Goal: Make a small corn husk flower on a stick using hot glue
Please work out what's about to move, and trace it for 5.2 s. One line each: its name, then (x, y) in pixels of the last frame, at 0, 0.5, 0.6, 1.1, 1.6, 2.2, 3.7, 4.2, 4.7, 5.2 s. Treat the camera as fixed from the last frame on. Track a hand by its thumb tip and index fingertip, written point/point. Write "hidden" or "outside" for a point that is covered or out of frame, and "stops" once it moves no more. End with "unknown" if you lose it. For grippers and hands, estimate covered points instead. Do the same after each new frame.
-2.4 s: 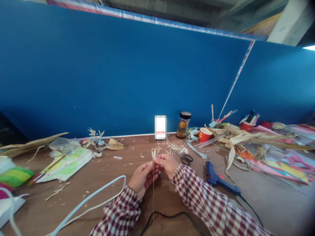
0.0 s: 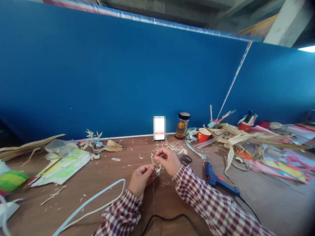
right hand: (156, 157)/(157, 157) (157, 157)/(155, 158) (158, 157)/(155, 158) (158, 164)/(157, 165) (159, 161)/(157, 159) (155, 155)/(156, 159) (158, 160)/(158, 166) (155, 160)/(155, 164) (156, 161)/(157, 159) (158, 166)/(155, 167)

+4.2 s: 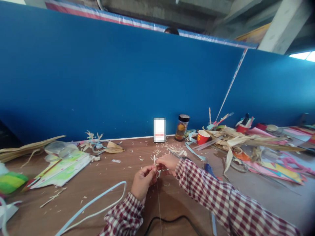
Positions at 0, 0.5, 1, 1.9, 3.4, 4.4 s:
small corn husk flower on thin stem: (155, 163) (154, 163) (152, 162) (151, 162) (161, 162) (164, 164)
left hand: (157, 168)/(157, 168) (156, 167)/(156, 168) (155, 167)/(155, 167) (154, 167)/(154, 165) (163, 166)/(163, 166) (164, 159)/(169, 150)
right hand: (156, 161)/(156, 165) (158, 163)/(158, 161) (159, 167)/(156, 168) (157, 169)/(156, 168) (162, 168)/(163, 168) (165, 167)/(165, 168)

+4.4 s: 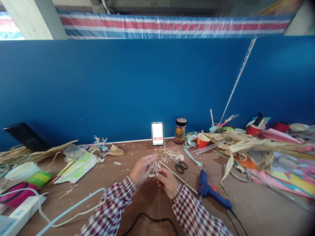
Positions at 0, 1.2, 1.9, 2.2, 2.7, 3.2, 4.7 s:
left hand: (154, 166)/(159, 158) (152, 170)/(155, 169) stops

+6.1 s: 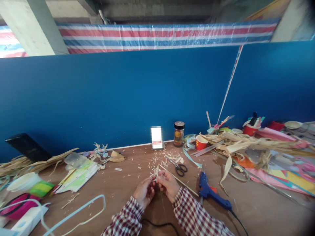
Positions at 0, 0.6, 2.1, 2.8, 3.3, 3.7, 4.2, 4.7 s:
small corn husk flower on thin stem: (157, 174) (157, 175) (149, 176) (143, 173) (147, 172) (148, 172) (151, 177) (151, 178)
left hand: (153, 176)/(154, 176) (157, 178)/(158, 177) (150, 180)/(151, 181) (144, 176)/(144, 175) (147, 175)/(147, 174) (149, 176)/(149, 174) (152, 181)/(152, 181) (151, 183)/(151, 181)
right hand: (158, 176)/(160, 176) (157, 178)/(161, 178) (150, 188)/(151, 180) (183, 166)/(182, 162) (195, 151)/(188, 150) (164, 159)/(161, 170) (178, 146)/(178, 153) (169, 180)/(163, 165)

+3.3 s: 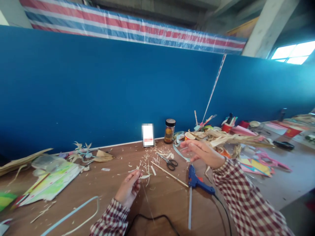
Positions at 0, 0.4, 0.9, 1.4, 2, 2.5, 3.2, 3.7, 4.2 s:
small corn husk flower on thin stem: (139, 169) (142, 169) (145, 173) (144, 175) (142, 176) (136, 175) (139, 172) (135, 171) (128, 169)
left hand: (140, 173)/(140, 171) (143, 172)/(143, 170) (146, 178)/(146, 177) (145, 179)/(145, 178) (143, 181)/(143, 180) (137, 178)/(137, 177) (139, 176)/(140, 173) (135, 176)/(136, 173) (129, 174)/(130, 170)
right hand: (189, 145)/(181, 144) (160, 154)/(157, 165) (171, 142)/(171, 149) (162, 175)/(156, 161) (151, 195)/(143, 187) (173, 145)/(172, 140) (184, 141)/(183, 144) (201, 162)/(200, 154) unknown

